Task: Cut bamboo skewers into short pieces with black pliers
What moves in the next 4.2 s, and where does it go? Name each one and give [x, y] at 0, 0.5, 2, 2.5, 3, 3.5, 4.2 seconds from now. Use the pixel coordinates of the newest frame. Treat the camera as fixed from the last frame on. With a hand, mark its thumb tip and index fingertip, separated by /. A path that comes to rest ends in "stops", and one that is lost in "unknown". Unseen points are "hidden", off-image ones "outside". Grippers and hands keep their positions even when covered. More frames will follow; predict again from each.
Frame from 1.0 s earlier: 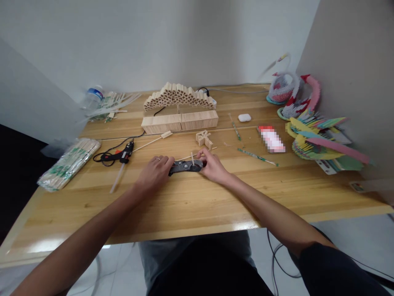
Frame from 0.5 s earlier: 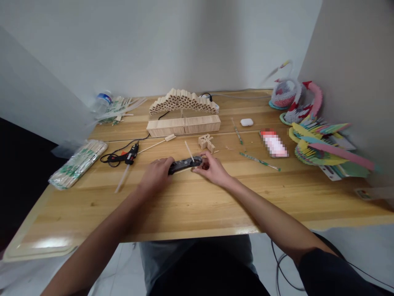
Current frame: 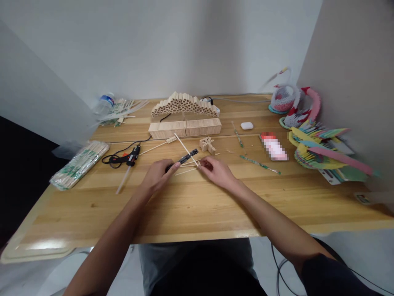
black pliers: [183, 160] [191, 173] [173, 151] [186, 160] [193, 169] [197, 168] [168, 156]
bamboo skewer: [187, 150] [198, 157] [186, 174] [189, 179] hidden hidden [178, 169]
left hand: [180, 164]/[173, 174] [189, 176]/[179, 175] [181, 163]/[178, 168] [191, 172]/[186, 173] [191, 177]/[190, 171] [192, 176]/[192, 168] [182, 166]/[178, 164]
right hand: [199, 165]/[200, 165] [198, 165]/[194, 164] [194, 183]/[192, 174] [189, 184]/[191, 176] [188, 177]/[192, 173] [190, 174]/[193, 168] [240, 159]/[240, 157]

